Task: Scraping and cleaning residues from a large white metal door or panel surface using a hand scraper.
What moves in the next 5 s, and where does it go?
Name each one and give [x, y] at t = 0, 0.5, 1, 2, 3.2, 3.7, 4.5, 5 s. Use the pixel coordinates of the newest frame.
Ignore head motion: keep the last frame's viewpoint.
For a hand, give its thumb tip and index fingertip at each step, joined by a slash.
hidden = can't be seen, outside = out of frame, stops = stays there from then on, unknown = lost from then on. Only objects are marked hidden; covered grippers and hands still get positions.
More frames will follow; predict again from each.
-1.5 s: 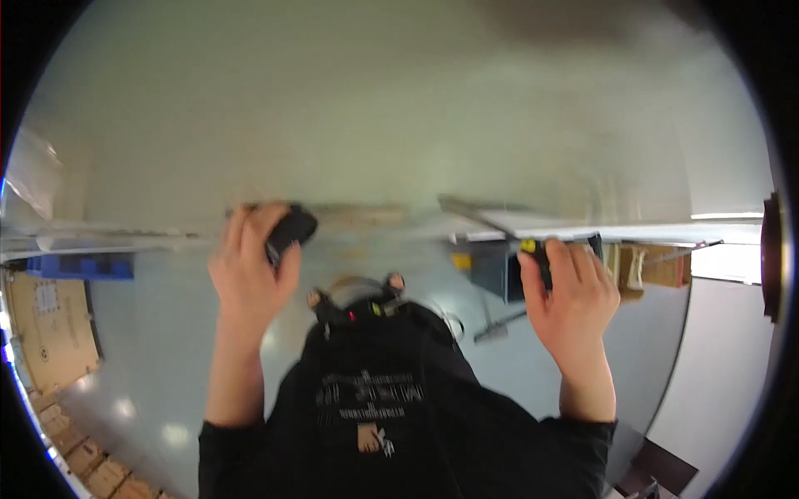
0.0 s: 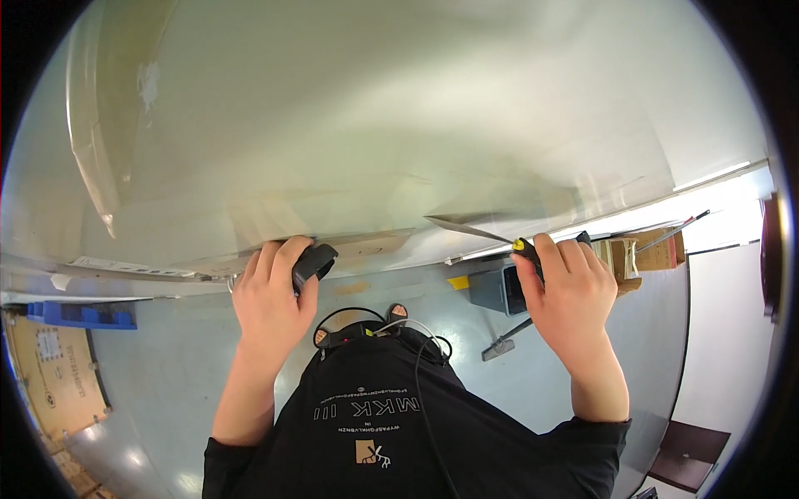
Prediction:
metal scraper with black and yellow handle: [499, 238] [503, 238] [500, 239] [503, 238] [442, 367] [481, 443] hidden hidden
blue cloth: hidden hidden hidden hidden hidden [402, 395] outside [163, 487]
small black plastic device: [313, 263] [311, 265] [312, 264] [310, 264] [430, 360] hidden hidden hidden
left hand: [303, 276]/[301, 243] [297, 272]/[299, 245] [303, 275]/[302, 243] [296, 270]/[299, 243] [433, 382]/[439, 352] [410, 383]/[402, 358] outside [206, 489]/[209, 489]
right hand: [521, 260]/[542, 245] [521, 259]/[542, 243] [525, 261]/[545, 244] [524, 260]/[544, 242] [432, 390]/[435, 385] [467, 421]/[465, 428] [230, 371]/[237, 369] [148, 398]/[152, 395]

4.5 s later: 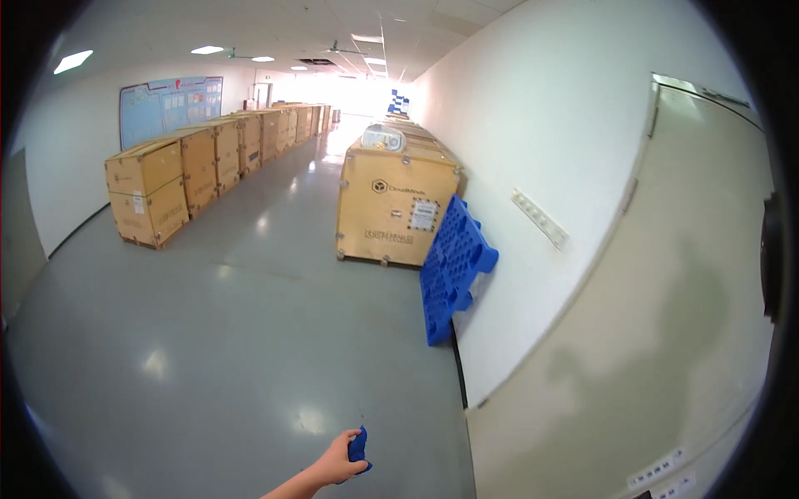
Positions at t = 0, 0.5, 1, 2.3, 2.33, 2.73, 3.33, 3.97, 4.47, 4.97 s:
metal scraper with black and yellow handle: hidden hidden hidden [406, 248] [410, 259] hidden hidden hidden hidden [441, 163]
blue cloth: [358, 449] [324, 336] [314, 290] [404, 148] [408, 154] stops
left hand: [367, 461]/[357, 434] [292, 382]/[289, 382] [315, 293]/[310, 295] [411, 164]/[411, 161] [412, 167]/[412, 165] [416, 172]/[416, 168] [434, 289]/[438, 292] [402, 282]/[404, 288] [357, 231]/[358, 232] [369, 207]/[370, 208]
right hand: [474, 494]/outside [425, 377]/[427, 385] [422, 303]/[424, 306] [404, 248]/[404, 252] [403, 257]/[402, 261] [358, 307]/[361, 310] [356, 319]/[358, 323] [372, 347]/[373, 348] [427, 275]/[428, 276] [430, 166]/[432, 168]

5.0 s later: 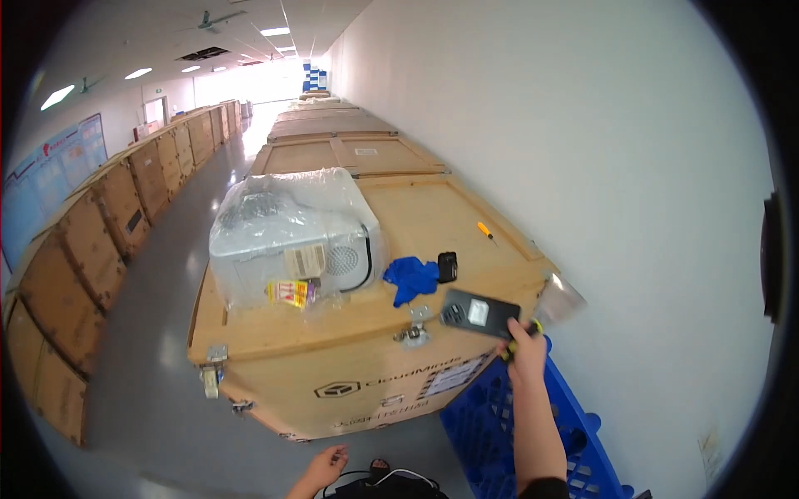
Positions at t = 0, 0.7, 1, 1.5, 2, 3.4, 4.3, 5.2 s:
metal scraper with black and yellow handle: [547, 312] [479, 285] outside hidden hidden hidden hidden hidden
black smartphone with white label: [481, 313] [440, 271] [440, 271] hidden hidden hidden hidden hidden
left hand: [343, 459]/[343, 450] [305, 443]/[307, 435] [365, 464]/[376, 456] outside outside unknown
right hand: [511, 325]/[516, 328] [465, 300]/[470, 309] outside unknown

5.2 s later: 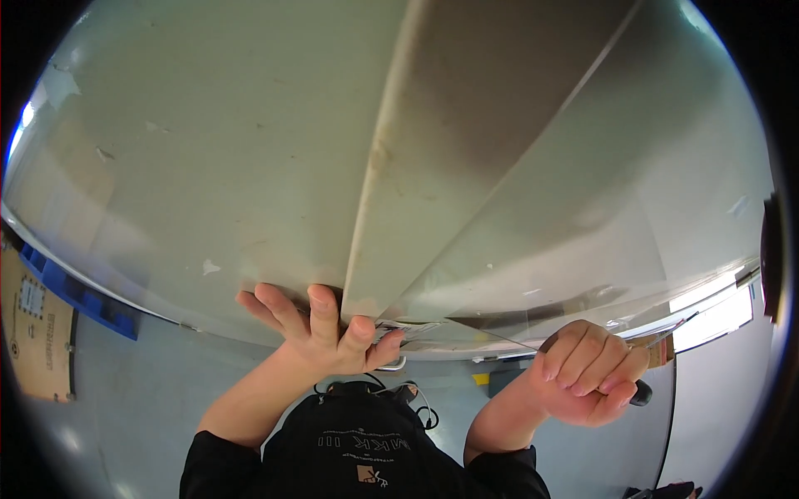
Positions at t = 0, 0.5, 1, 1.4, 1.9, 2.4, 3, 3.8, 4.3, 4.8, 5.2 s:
right hand: [634, 391]/[609, 383] [620, 400]/[602, 388] [622, 392]/[605, 385] [627, 399]/[609, 389] [623, 395]/[604, 388] [617, 405]/[603, 396] [619, 414]/[599, 397] [612, 411]/[598, 397] [614, 409]/[599, 390] [625, 430]/[609, 402] [609, 423]/[597, 398]

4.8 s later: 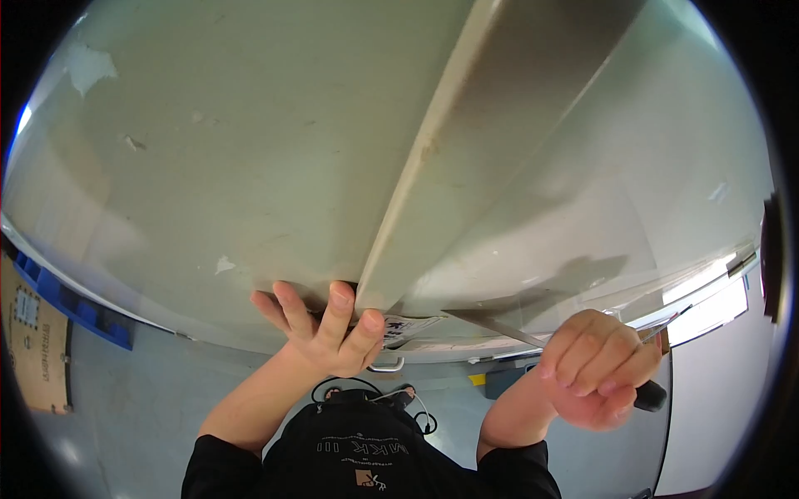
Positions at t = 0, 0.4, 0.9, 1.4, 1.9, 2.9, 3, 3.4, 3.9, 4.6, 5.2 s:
metal scraper with black and yellow handle: [533, 341] [520, 340] [521, 335] [543, 341] [518, 346] [537, 346] [518, 352] [556, 380] [543, 385] [539, 387] [538, 389]
right hand: [627, 409]/[609, 386] [611, 403]/[598, 382] [617, 395]/[601, 372] [632, 404]/[613, 387] [603, 403]/[588, 388] [613, 399]/[596, 387] [596, 405]/[582, 393] [614, 437]/[602, 425] [602, 426]/[592, 419] [597, 427]/[586, 422] [597, 429]/[585, 421]

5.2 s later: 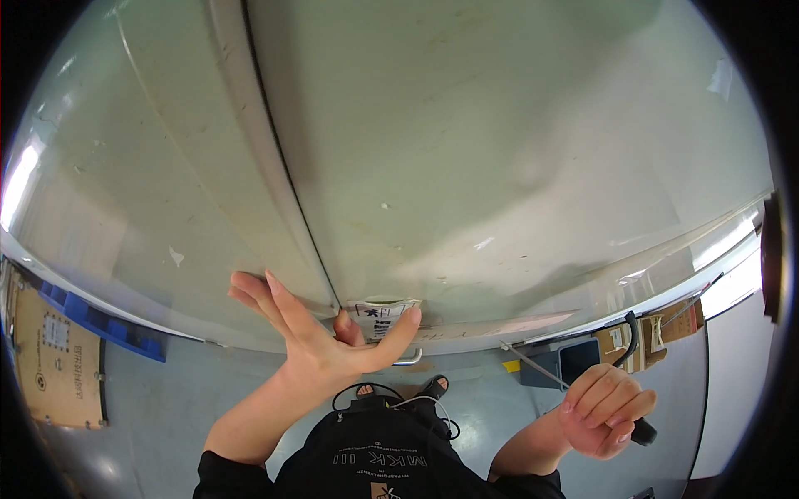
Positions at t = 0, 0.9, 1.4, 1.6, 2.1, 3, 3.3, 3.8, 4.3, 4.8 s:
metal scraper with black and yellow handle: [559, 380] [530, 351] [516, 338] [537, 337] [544, 332] [549, 342] [536, 342] [551, 342] [531, 339] [519, 340]
left hand: [344, 318]/[410, 301] [347, 320]/[349, 317] [358, 317]/[372, 326] [358, 319]/[367, 329] [363, 322]/[377, 328] [358, 320]/[381, 317] [358, 323]/[378, 321] [362, 320]/[372, 318] stops
right hand: [628, 430]/[616, 418] [661, 413]/[632, 390] [663, 417]/[626, 393] [671, 423]/[637, 398] [695, 393]/[654, 381] [690, 399]/[648, 390] [696, 414]/[655, 399] [700, 410]/[656, 401] [693, 407]/[647, 397] [688, 405]/[640, 396]

